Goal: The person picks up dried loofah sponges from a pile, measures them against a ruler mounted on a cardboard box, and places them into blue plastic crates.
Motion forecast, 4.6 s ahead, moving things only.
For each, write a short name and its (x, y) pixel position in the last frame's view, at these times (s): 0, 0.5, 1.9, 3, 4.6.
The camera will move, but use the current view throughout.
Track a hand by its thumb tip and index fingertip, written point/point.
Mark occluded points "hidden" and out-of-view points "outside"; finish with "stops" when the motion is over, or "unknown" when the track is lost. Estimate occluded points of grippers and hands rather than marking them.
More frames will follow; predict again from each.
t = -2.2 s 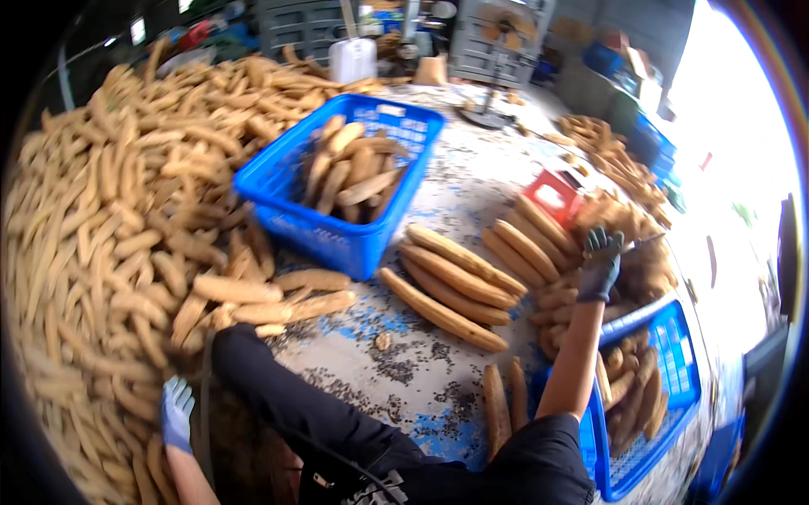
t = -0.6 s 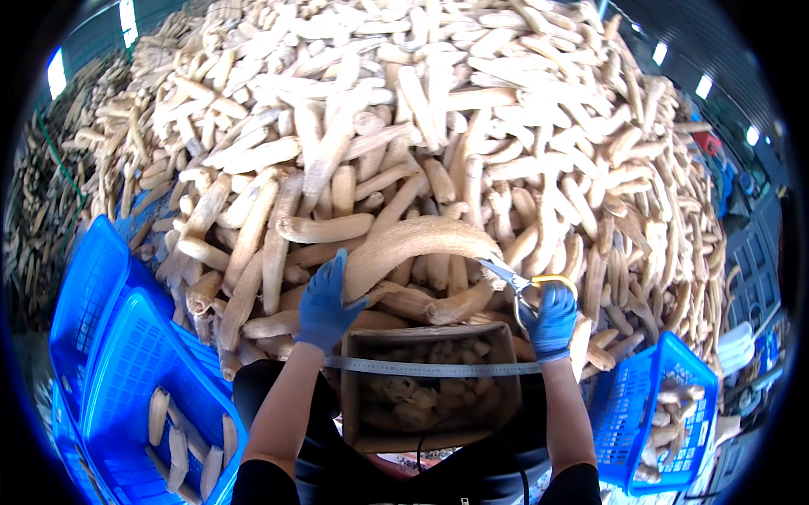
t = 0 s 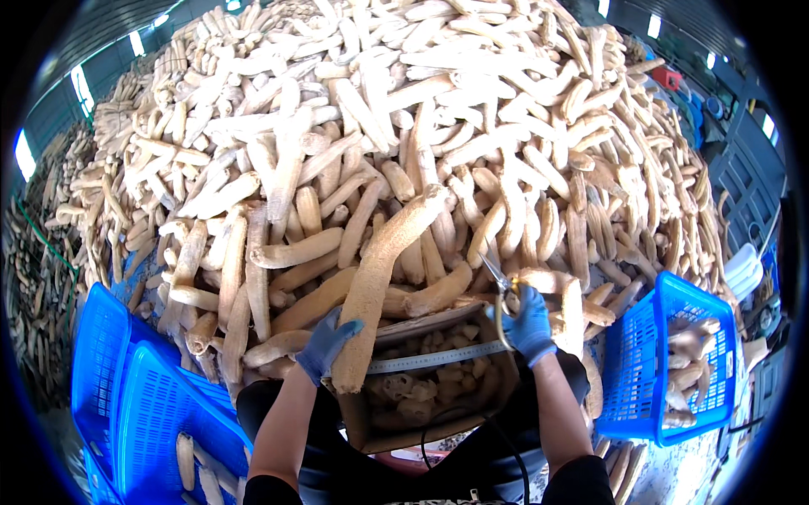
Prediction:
yellow-handled metal scissors: (504, 288) (494, 289) (475, 388) (483, 262) (491, 294)
long curved dried loofah: (377, 265) (413, 252) (400, 348) (381, 359) (188, 421)
left hand: (358, 323)/(355, 309) (389, 344)/(365, 308) (368, 415)/(349, 369) (287, 383)/(298, 360) (194, 427)/(195, 424)
right hand: (487, 313)/(518, 284) (484, 299)/(483, 297) (465, 382)/(456, 397) (466, 277)/(477, 275) (482, 294)/(490, 284)

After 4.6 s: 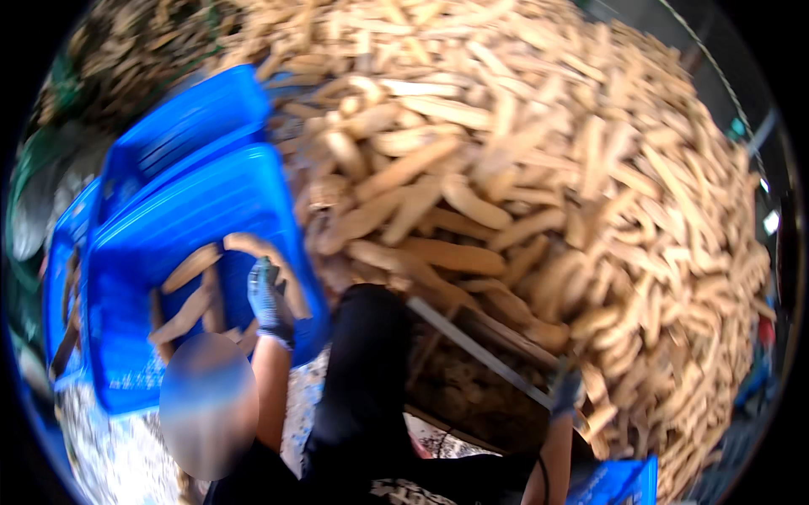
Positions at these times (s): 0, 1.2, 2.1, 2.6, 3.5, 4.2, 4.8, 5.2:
yellow-handled metal scissors: (565, 366) (560, 289) (552, 374) (554, 389) (537, 407) (531, 410) (541, 404) (557, 415)
long curved dried loofah: (272, 259) hidden (261, 272) stops
thick dried loofah: (474, 203) (526, 219) (477, 330) (478, 336) (480, 346) (472, 346) (476, 332) (475, 319)
left hand: (263, 266)/(265, 263) (502, 250)/(492, 196) (513, 349)/(515, 324) unknown
right hand: (561, 361)/(569, 359) (551, 298)/(546, 297) (524, 393)/(558, 378) (533, 400)/(557, 397) (527, 408)/(534, 415) (520, 410)/(521, 423) (529, 407)/(523, 409) (552, 415)/(539, 419)

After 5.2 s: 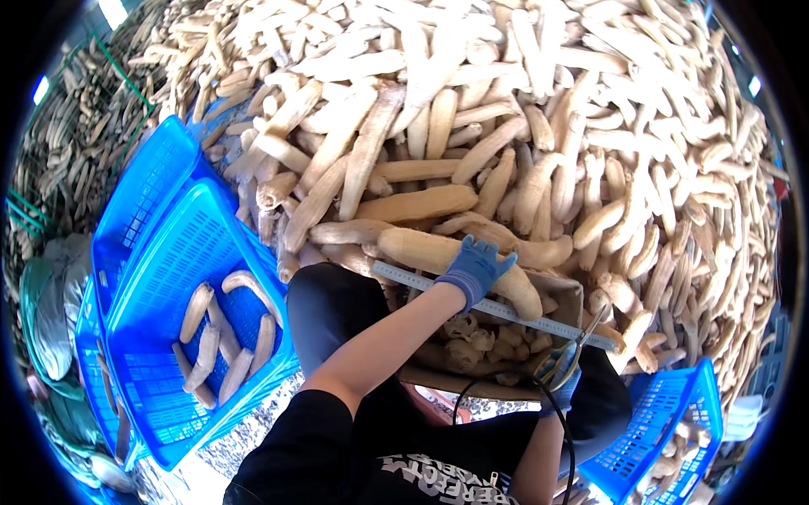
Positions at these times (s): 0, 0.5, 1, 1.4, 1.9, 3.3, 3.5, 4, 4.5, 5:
yellow-handled metal scissors: (579, 343) (577, 334) (563, 304) (500, 270) (401, 186) hidden hidden (443, 137) (439, 172) (516, 265)
thick dried loofah: (465, 259) (458, 264) (471, 242) (189, 304) (236, 313) stops
slender brownish dried loofah: (368, 149) (368, 149) (368, 149) (368, 149) (368, 149) (79, 403) (95, 399) hidden hidden hidden
wide straight dried loofah: (427, 78) (427, 78) (427, 78) (427, 78) (427, 78) hidden hidden (442, 63) (404, 77) (355, 162)
left hand: (488, 273)/(514, 252) (478, 278)/(503, 250) (400, 272)/(398, 214) (202, 318)/(205, 315) (333, 211)/(333, 195) (85, 234)/(89, 226) (200, 174)/(200, 166) (359, 171)/(365, 166) (350, 170)/(342, 161) (334, 166)/(370, 147)
right hand: (573, 346)/(560, 353) (560, 332)/(558, 331) (558, 301)/(568, 281) (511, 249)/(501, 249) (392, 205)/(423, 193) (353, 223)/(349, 223) (421, 209)/(416, 204) (437, 132)/(461, 145) (442, 193)/(453, 184) (491, 289)/(486, 283)

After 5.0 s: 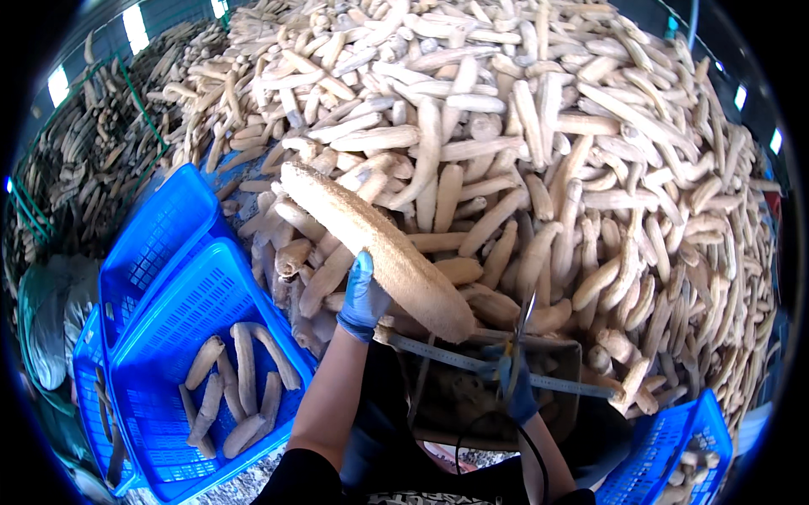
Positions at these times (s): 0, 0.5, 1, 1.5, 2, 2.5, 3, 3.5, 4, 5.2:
yellow-handled metal scissors: (518, 336) (541, 357) (541, 343) (512, 341) (494, 348) (477, 293) (460, 241) (443, 202) (489, 275) (598, 352)
wide straight dried loofah: (379, 250) (441, 304) (440, 299) (339, 271) (207, 272) (64, 380) hidden hidden hidden hidden
long bent dried loofah: (427, 154) (427, 154) (427, 154) (427, 154) (427, 154) (427, 154) (427, 154) (427, 154) (433, 207) (494, 304)
left hand: (363, 255)/(391, 236) (378, 281)/(396, 244) (334, 253)/(348, 231) (256, 289)/(267, 283) (216, 344)/(225, 330) (93, 404)/(97, 390) (313, 246)/(328, 240) (391, 237)/(403, 235) (396, 238)/(385, 228) (487, 349)/(485, 345)
right hand: (496, 358)/(492, 353) (506, 369)/(537, 343) (521, 369)/(524, 352) (525, 334)/(512, 332) (504, 341)/(497, 338) (450, 323)/(443, 324) (453, 261)/(475, 247) (433, 206)/(454, 209) (490, 288)/(495, 282) (587, 350)/(576, 349)

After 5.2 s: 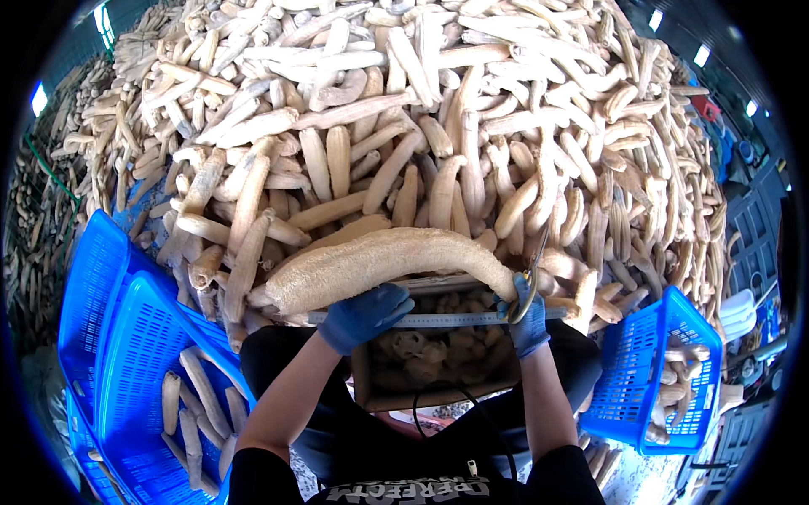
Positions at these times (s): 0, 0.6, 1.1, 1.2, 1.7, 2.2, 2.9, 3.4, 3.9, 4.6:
yellow-handled metal scissors: (532, 275) (516, 304) (538, 294) (539, 292) (537, 270) (529, 259) (483, 293) (396, 251) (314, 211) (387, 180)
long bent dried loofah: (392, 252) (392, 278) (397, 281) (404, 280) (449, 274) (452, 295) (137, 284) (57, 301) (88, 307) (88, 307)
left hand: (402, 301)/(399, 298) (381, 285)/(393, 257) (372, 290)/(384, 262) (373, 293)/(384, 263) (422, 318)/(415, 287) (356, 340)/(364, 302) (165, 354)/(169, 337) (76, 339)/(86, 327) (269, 228)/(279, 219) (194, 256)/(218, 255)
right hand: (519, 276)/(507, 277) (506, 295)/(503, 297) (537, 295)/(526, 294) (534, 292)/(525, 296) (523, 274)/(516, 270) (521, 253)/(516, 249) (486, 273)/(479, 278) (458, 282)/(448, 284) (303, 221)/(328, 204) (375, 195)/(372, 191)

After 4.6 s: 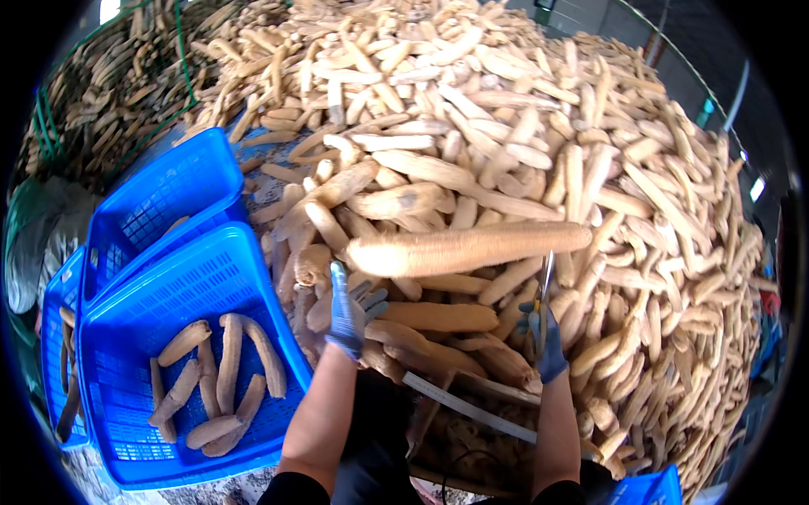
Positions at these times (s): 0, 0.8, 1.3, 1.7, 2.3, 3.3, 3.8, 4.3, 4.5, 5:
yellow-handled metal scissors: (544, 303) (639, 404) (639, 413) (638, 414) (632, 421) (609, 408) (631, 410) (604, 436) (624, 458) outside
long dried loofah with a dark patch: (465, 249) (549, 369) (547, 380) (545, 378) (568, 307) (521, 268) (548, 369) (544, 390) (594, 386) outside
left hand: (341, 267)/(352, 274) (468, 367)/(480, 316) (454, 373)/(480, 329) (453, 361)/(477, 327) (458, 345)/(463, 316) (428, 308)/(437, 304) (455, 353)/(457, 329) (462, 336)/(468, 305) (456, 315)/(464, 307) (448, 311)/(453, 310)
right hand: (530, 310)/(525, 304) (636, 407)/(621, 397) (619, 419)/(624, 403) (616, 420)/(626, 404) (626, 414)/(623, 405) (603, 402)/(598, 397) (628, 407)/(616, 398) (588, 443)/(595, 431) (616, 460)/(610, 456) outside

